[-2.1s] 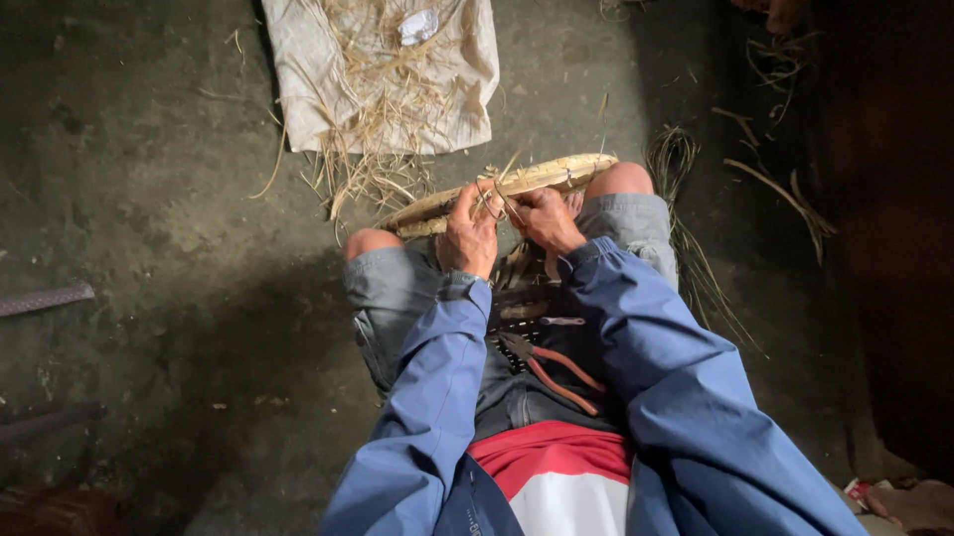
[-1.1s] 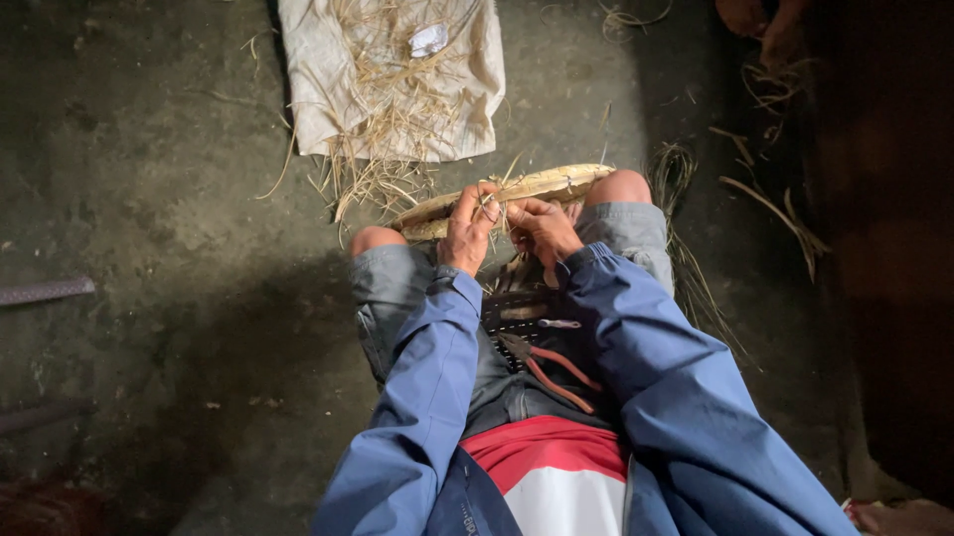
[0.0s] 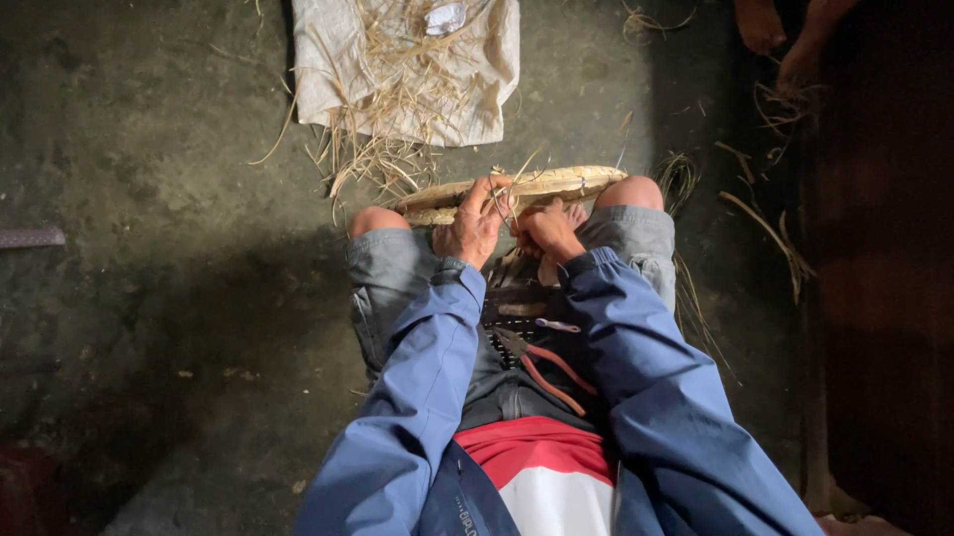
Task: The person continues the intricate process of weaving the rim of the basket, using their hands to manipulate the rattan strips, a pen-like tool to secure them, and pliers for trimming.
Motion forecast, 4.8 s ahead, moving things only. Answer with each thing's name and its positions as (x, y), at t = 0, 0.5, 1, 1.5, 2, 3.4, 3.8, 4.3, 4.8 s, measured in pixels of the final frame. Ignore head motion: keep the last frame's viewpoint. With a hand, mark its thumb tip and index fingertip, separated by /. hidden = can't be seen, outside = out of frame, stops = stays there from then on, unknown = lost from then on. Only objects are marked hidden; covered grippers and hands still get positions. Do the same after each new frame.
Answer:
long thin rattan strip: (508, 213) (513, 213) (510, 213) (508, 216) (508, 211) (496, 197) (500, 211) (501, 211) (521, 239)
left hand: (510, 199)/(507, 185) (509, 195)/(506, 185) (512, 187)/(504, 179) (511, 185)/(505, 177) (508, 181)/(503, 176) (502, 195)/(507, 201) (501, 200)/(505, 199) (505, 201)/(509, 197) (514, 197)/(517, 208)
right hand: (514, 225)/(518, 234) (510, 224)/(514, 227) (511, 207)/(508, 210) (505, 213)/(502, 217) (504, 220)/(502, 228) (535, 191)/(540, 192) (514, 194)/(538, 174) (520, 196)/(539, 178) (535, 348)/(540, 340)

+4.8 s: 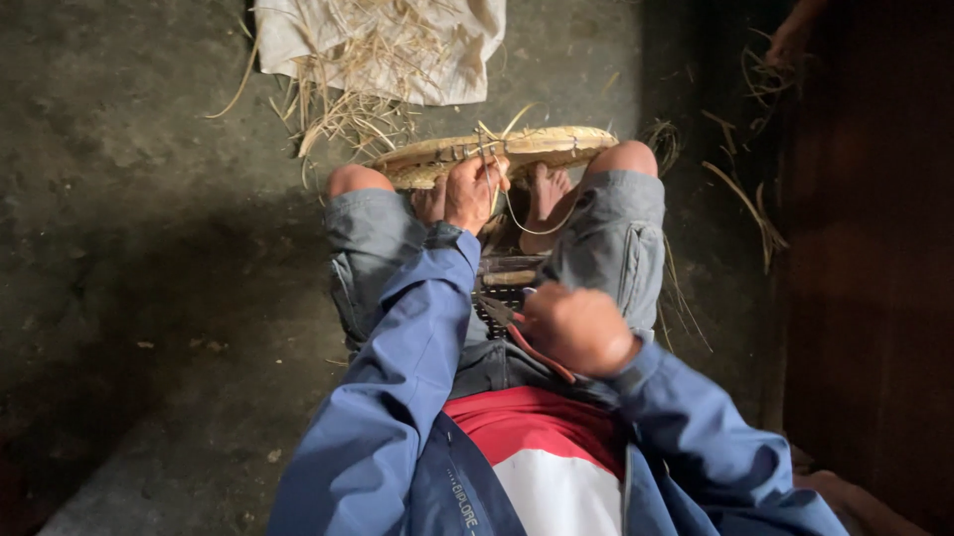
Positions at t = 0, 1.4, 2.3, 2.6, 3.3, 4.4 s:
red-handled pliers: (525, 335) (546, 229) (533, 197) stops
long thin rattan strip: (511, 208) (507, 163) (513, 160) stops
right hand: (528, 323)/(534, 315) (545, 253)/(553, 250) (521, 232)/(528, 214) (512, 234)/(514, 219) (510, 237)/(512, 226) (516, 241)/(512, 235)

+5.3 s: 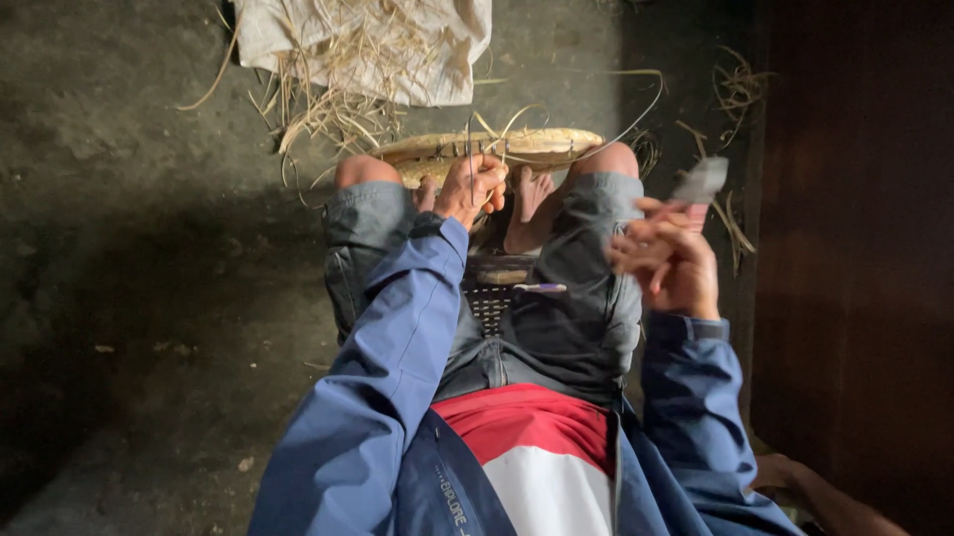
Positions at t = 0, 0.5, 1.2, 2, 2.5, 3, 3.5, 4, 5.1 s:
round woven basket: (487, 153) (483, 155) (486, 152) (499, 146) (507, 145) (504, 144) (506, 137) (498, 139) (515, 148)
red-handled pliers: (686, 211) (526, 331) (536, 335) stops
long thin rattan strip: (499, 155) (496, 158) (497, 157) (511, 168) (511, 172) (520, 121) (508, 90) (542, 123) (547, 81)
left hand: (506, 173)/(506, 171) (502, 172)/(503, 171) (506, 169)/(504, 184) (470, 160)/(470, 162) (504, 151)/(499, 138) (500, 145)/(497, 141) (509, 140)/(493, 138) (508, 145)/(503, 131) (508, 148)/(501, 139)
right hand: (659, 225)/(642, 198) (535, 366)/(517, 322) (494, 204)/(496, 184) (510, 208)/(515, 207) (501, 212)/(504, 216) (535, 138)/(516, 124) (504, 72)/(506, 66) (554, 120)/(550, 112) (572, 89)/(565, 91)

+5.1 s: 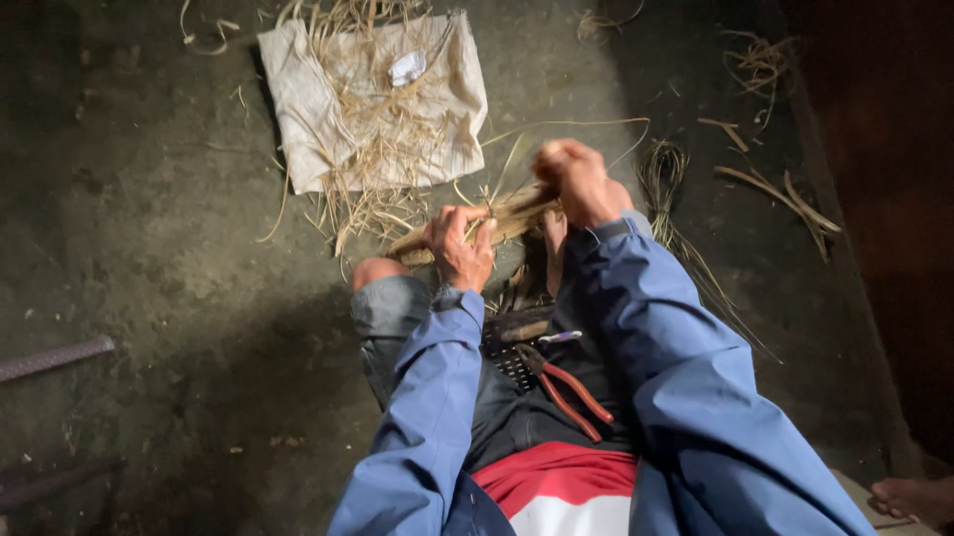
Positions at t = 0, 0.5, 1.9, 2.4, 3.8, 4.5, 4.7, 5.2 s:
long thin rattan strip: (517, 152) (546, 153) (520, 150) (513, 156) (553, 62) (571, 91) (588, 107) (559, 109)
left hand: (492, 222)/(483, 217) (494, 224)/(483, 220) (494, 226)/(487, 217) (470, 242)/(464, 204) (485, 224)/(481, 219) (482, 224)/(479, 219) (484, 219)/(479, 220) (465, 208)/(466, 207)
right hand: (541, 152)/(536, 154) (559, 151)/(563, 157) (504, 177)/(502, 188) (501, 184)/(491, 173) (622, 54)/(613, 63) (532, 127)/(534, 141) (553, 131)/(549, 145) (503, 177)/(513, 180)

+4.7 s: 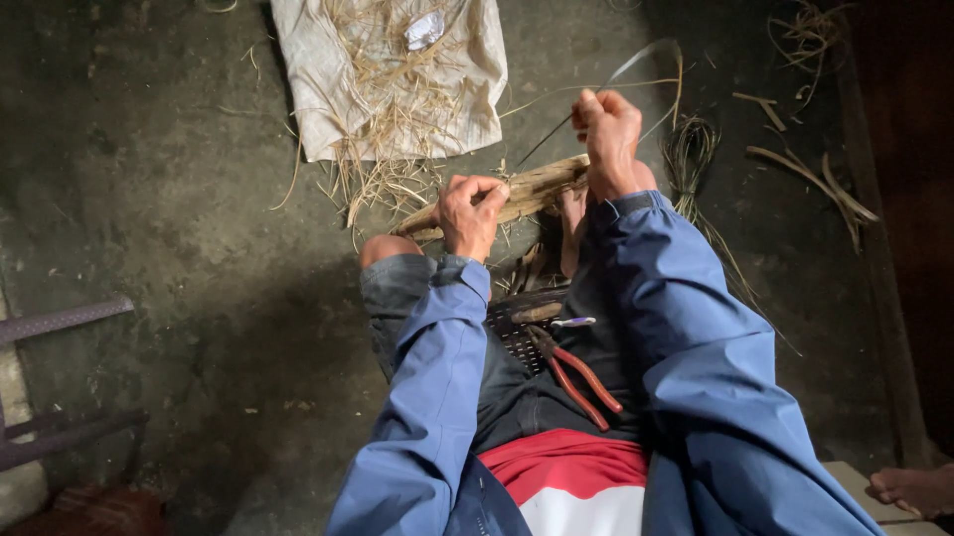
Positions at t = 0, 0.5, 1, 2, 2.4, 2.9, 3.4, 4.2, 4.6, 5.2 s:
long thin rattan strip: (623, 67) (590, 69) (601, 70) (587, 62) (632, 75) (620, 87) (639, 92) (611, 150) (644, 155) (635, 152)
left hand: (503, 189)/(498, 189) (484, 176)/(485, 174) (499, 182)/(492, 183) (512, 191)/(508, 176) (508, 188)/(500, 176) (503, 188)/(502, 169) (493, 190)/(505, 177) (514, 194)/(497, 186) (519, 196)/(498, 190) (474, 212)/(460, 199)
right hand: (583, 94)/(577, 109) (526, 144)/(535, 147) (529, 147)/(540, 148) (530, 153)/(543, 152) (609, 111)/(612, 111) (600, 108)/(609, 113) (617, 102)/(618, 103) (561, 188)/(560, 164) (520, 181)/(538, 181) (536, 191)/(543, 180)

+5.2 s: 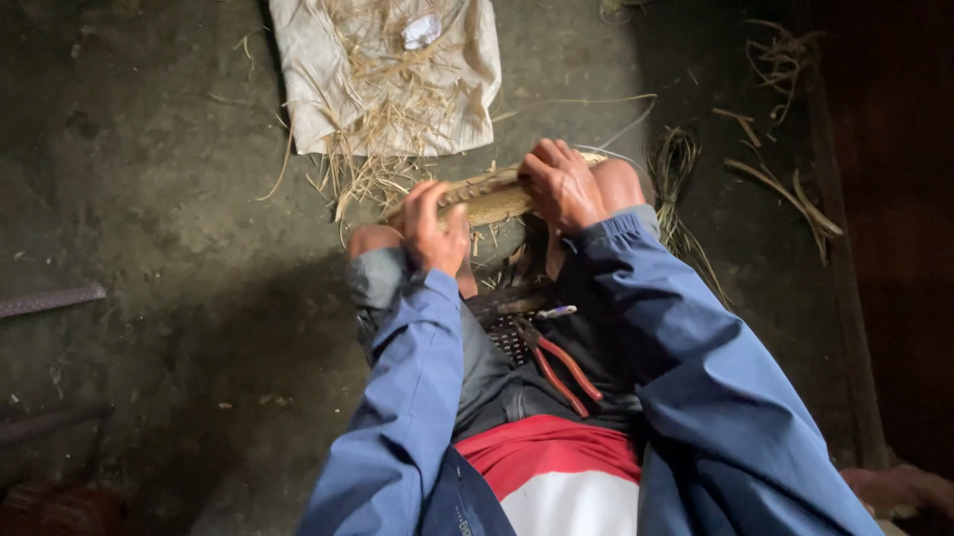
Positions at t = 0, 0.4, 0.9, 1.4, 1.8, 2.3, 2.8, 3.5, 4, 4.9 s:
round woven basket: (493, 194) (487, 194) (490, 183) (490, 185) (484, 189) (465, 196) (472, 193) (489, 194) (475, 196) (473, 195)
purple and white pen-like tool: (556, 311) (556, 311) (556, 311) (556, 311) (556, 311) (556, 311) (556, 311) (560, 261) (564, 218) (529, 173)
long thin rattan strip: (616, 153) (608, 151) (610, 142) (611, 141) (606, 144) (584, 149) (592, 147) (573, 151) (573, 151) hidden
left hand: (461, 204)/(448, 190) (455, 190)/(474, 201) (462, 177)/(464, 189) (457, 183)/(456, 191) (558, 325)/(550, 326) (575, 298)/(565, 301) (461, 188)/(493, 189) (466, 192)/(488, 197) (464, 191)/(480, 199) (467, 194)/(492, 197)
right hand: (521, 187)/(528, 176) (536, 187)/(535, 177) (532, 179)/(531, 168) (532, 177)/(530, 166) (533, 181)/(536, 170) (517, 179)/(519, 179) (525, 175)/(518, 171) (543, 319)/(543, 308) (565, 222)/(576, 224) (524, 159)/(537, 177)

